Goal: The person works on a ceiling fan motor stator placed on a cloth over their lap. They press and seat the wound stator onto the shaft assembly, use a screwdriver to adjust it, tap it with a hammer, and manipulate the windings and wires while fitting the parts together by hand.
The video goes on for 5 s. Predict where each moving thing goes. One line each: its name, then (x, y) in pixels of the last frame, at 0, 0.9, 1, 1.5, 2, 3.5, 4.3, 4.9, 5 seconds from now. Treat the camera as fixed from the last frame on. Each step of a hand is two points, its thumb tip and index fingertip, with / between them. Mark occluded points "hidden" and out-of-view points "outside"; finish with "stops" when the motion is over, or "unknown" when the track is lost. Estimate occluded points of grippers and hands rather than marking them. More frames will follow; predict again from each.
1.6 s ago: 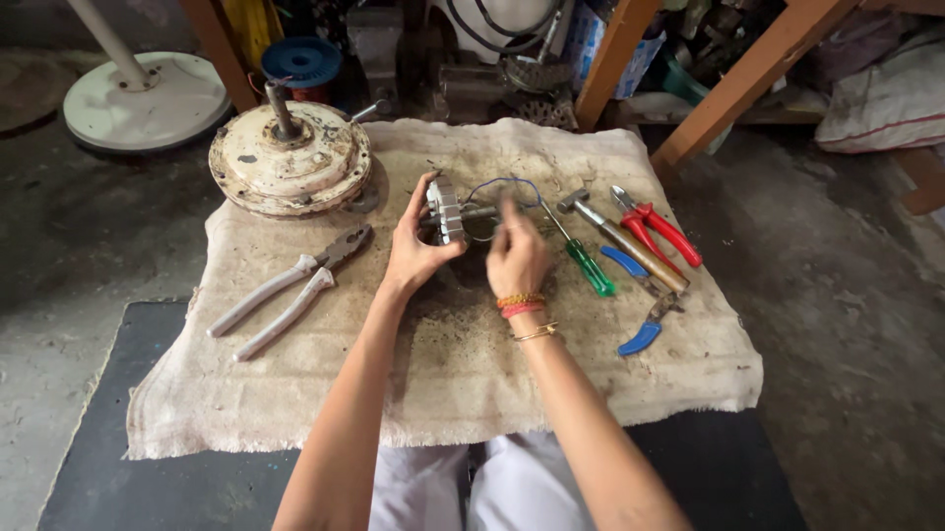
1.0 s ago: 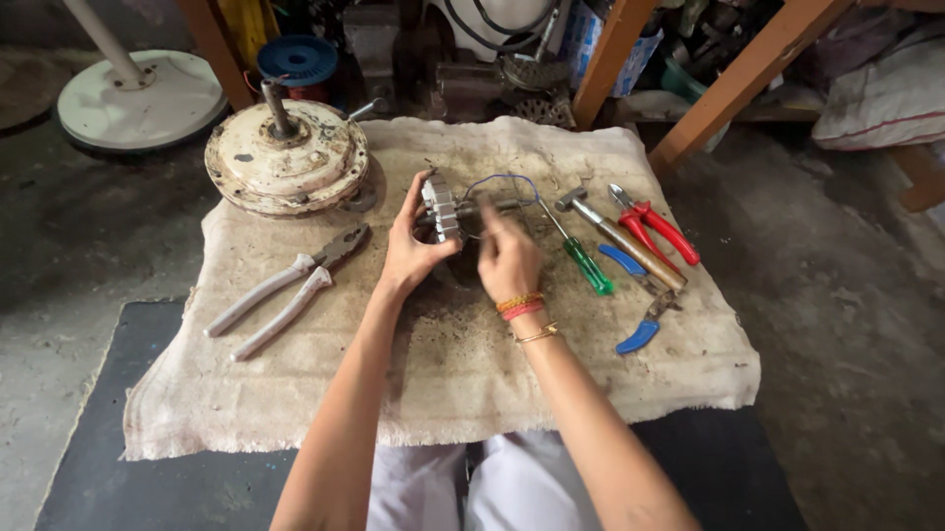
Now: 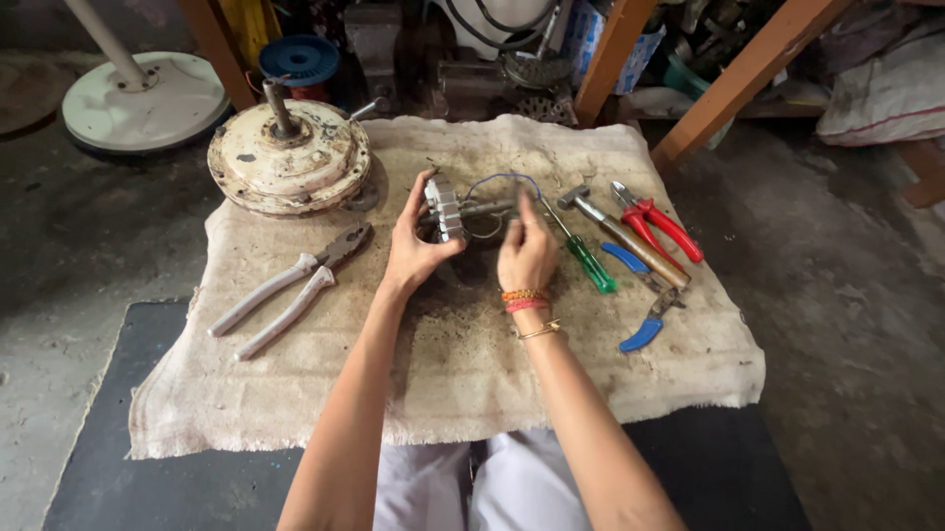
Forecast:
fan motor stator with shaft and wires: (446, 211) (443, 211) (447, 209) (444, 211) (443, 211) (448, 211) (449, 216) (465, 219) (466, 214)
folded dark sandpaper piece: hidden hidden hidden (470, 224) hidden (506, 211) (482, 225) (537, 202) (543, 203)
left hand: (461, 244)/(429, 167) (460, 244)/(427, 167) (459, 246)/(428, 167) (460, 245)/(429, 167) (460, 246)/(430, 170) (462, 247)/(429, 169) (466, 245)/(429, 180) stops
right hand: (505, 229)/(502, 185) (498, 230)/(490, 193) (498, 229)/(493, 192) (495, 235)/(485, 196) (493, 233)/(486, 194) (503, 231)/(499, 190) (496, 238)/(486, 200) (528, 226)/(561, 183) (531, 227)/(572, 188)

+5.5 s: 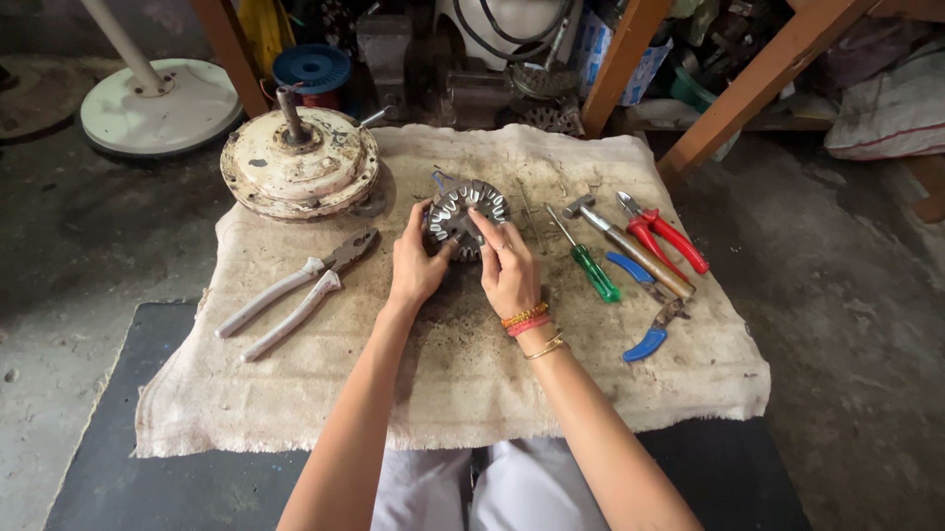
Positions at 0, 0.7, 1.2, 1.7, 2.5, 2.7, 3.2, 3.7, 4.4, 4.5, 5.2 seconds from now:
folded dark sandpaper piece: (468, 227) (467, 227) (468, 228) (508, 230) (534, 223) (507, 227) (507, 226) (504, 226) stops
left hand: (453, 242)/(433, 200) (454, 241)/(436, 199) (454, 242)/(435, 200) (469, 250)/(456, 209) (461, 237)/(462, 220) stops
right hand: (490, 240)/(477, 207) (480, 241)/(472, 210) (465, 235)/(473, 212) (500, 226)/(506, 217) (530, 223)/(541, 195) (505, 228)/(506, 202) (513, 225)/(512, 202) (505, 230)/(500, 206) stops

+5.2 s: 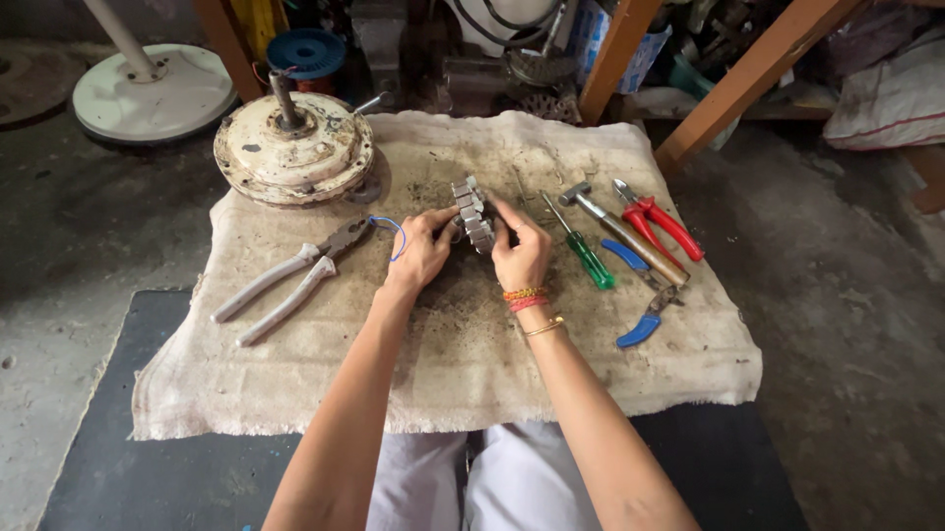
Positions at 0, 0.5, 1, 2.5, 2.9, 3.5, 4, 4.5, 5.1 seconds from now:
fan motor stator with shaft and wires: (472, 215) (471, 215) (471, 214) (475, 215) (474, 215) (476, 214) (494, 233) (475, 230) (475, 227)
folded dark sandpaper piece: (495, 218) (493, 219) (493, 217) (520, 213) (514, 216) (539, 216) (551, 216) (532, 215) (535, 211)
left hand: (453, 225)/(457, 208) (452, 225)/(456, 208) (454, 223)/(458, 207) (453, 225)/(457, 209) (452, 224)/(457, 208) (456, 222)/(456, 206) (492, 185)/(493, 167) (430, 209)/(427, 189) (405, 201)/(411, 201)
right hand: (502, 219)/(496, 195) (504, 219)/(498, 193) (505, 221)/(498, 193) (518, 215)/(518, 190) (511, 216)/(515, 193) (537, 214)/(546, 194) (546, 219)/(563, 190) (526, 216)/(541, 193) (526, 214)/(545, 180)

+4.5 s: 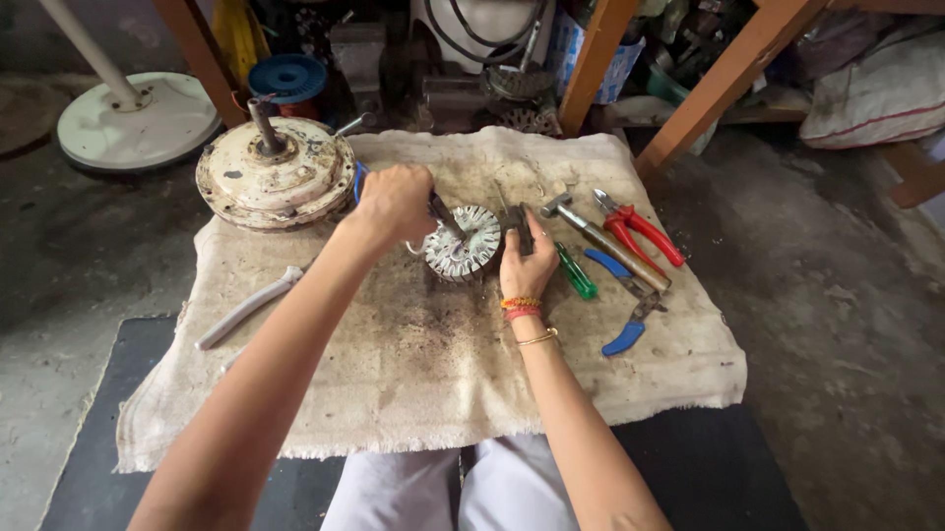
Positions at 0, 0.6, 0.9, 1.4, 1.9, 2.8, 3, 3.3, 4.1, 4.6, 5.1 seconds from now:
fan motor stator with shaft and wires: (462, 243) (462, 240) (451, 248) (454, 216) (453, 216) (465, 196) (459, 199) (452, 213) (478, 208) stops
folded dark sandpaper piece: (518, 226) (520, 223) (456, 210) (468, 187) (473, 192) (481, 197) (464, 218) (473, 230) (485, 246) (448, 253) (450, 254)
left hand: (417, 224)/(413, 205) (392, 217)/(398, 217) (393, 237)/(397, 237) (410, 274)/(402, 253) (405, 265)/(417, 264) (478, 186)/(430, 185) (449, 194)/(432, 224) (440, 237)/(450, 250) (452, 272)/(446, 252) stops
right hand: (513, 227)/(526, 204) (512, 226)/(529, 192) (442, 233)/(448, 187) (459, 211)/(457, 177) (459, 213)/(461, 186) (465, 196)/(461, 189) (466, 224)/(458, 212) (475, 239)/(472, 205) (486, 247)/(481, 233) (462, 252)/(447, 236) (464, 247)/(446, 233)

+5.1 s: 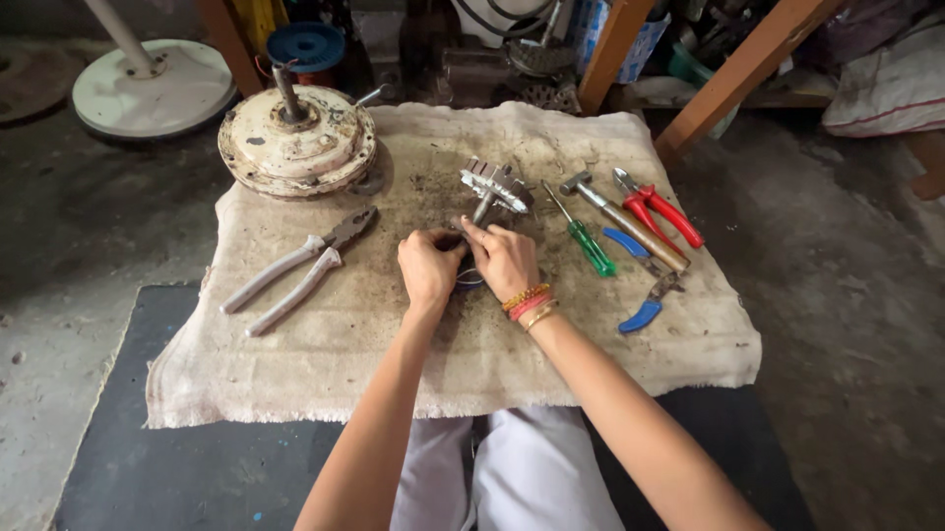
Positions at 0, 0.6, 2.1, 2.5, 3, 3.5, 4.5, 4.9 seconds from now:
left hand: (462, 244)/(453, 232) (465, 245)/(435, 222) (465, 244)/(436, 223) (466, 243)/(440, 225) (464, 243)/(438, 221) (463, 244)/(439, 221) (462, 245)/(435, 219) (459, 244)/(431, 217)

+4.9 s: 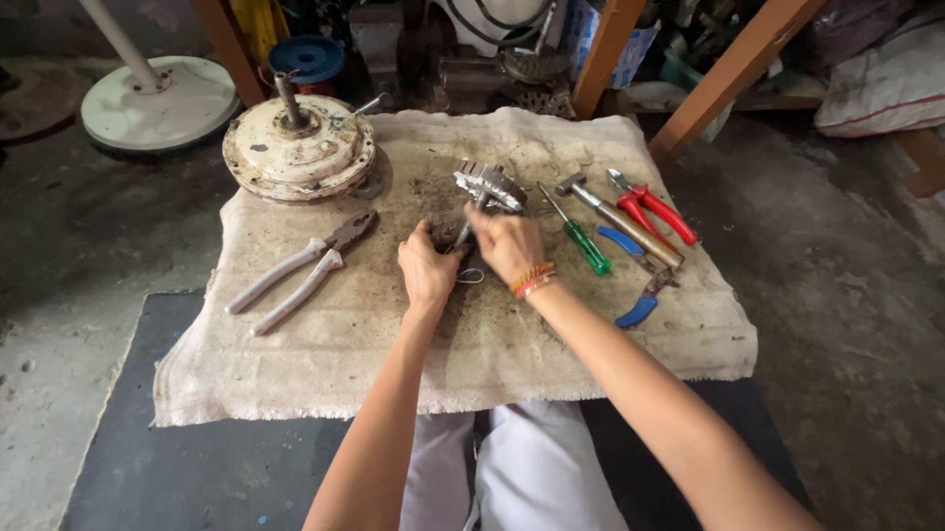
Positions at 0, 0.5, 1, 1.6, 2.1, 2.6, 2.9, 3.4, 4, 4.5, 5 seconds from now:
fan motor stator with shaft and wires: (490, 186) (492, 185) (493, 187) (492, 188) (494, 186) (494, 188) (501, 191) (513, 198) (491, 194) (498, 193) (501, 197)
folded dark sandpaper piece: hidden hidden hidden hidden hidden hidden (483, 220) (503, 212) (468, 226) (481, 212) (480, 218)
left hand: (459, 249)/(431, 223) (460, 251)/(426, 221) (462, 250)/(431, 222) (463, 250)/(432, 222) (465, 251)/(437, 225) (466, 246)/(438, 221) (477, 250)/(471, 223) (486, 254)/(481, 236) (475, 258)/(461, 234) (472, 259)/(459, 242) (469, 257)/(455, 243)
right hand: (475, 219)/(461, 202) (478, 220)/(466, 206) (478, 214)/(467, 197) (473, 226)/(452, 206) (483, 233)/(457, 208) (487, 232)/(462, 213) (508, 231)/(482, 208) (520, 230)/(500, 199) (489, 241)/(467, 214) stops

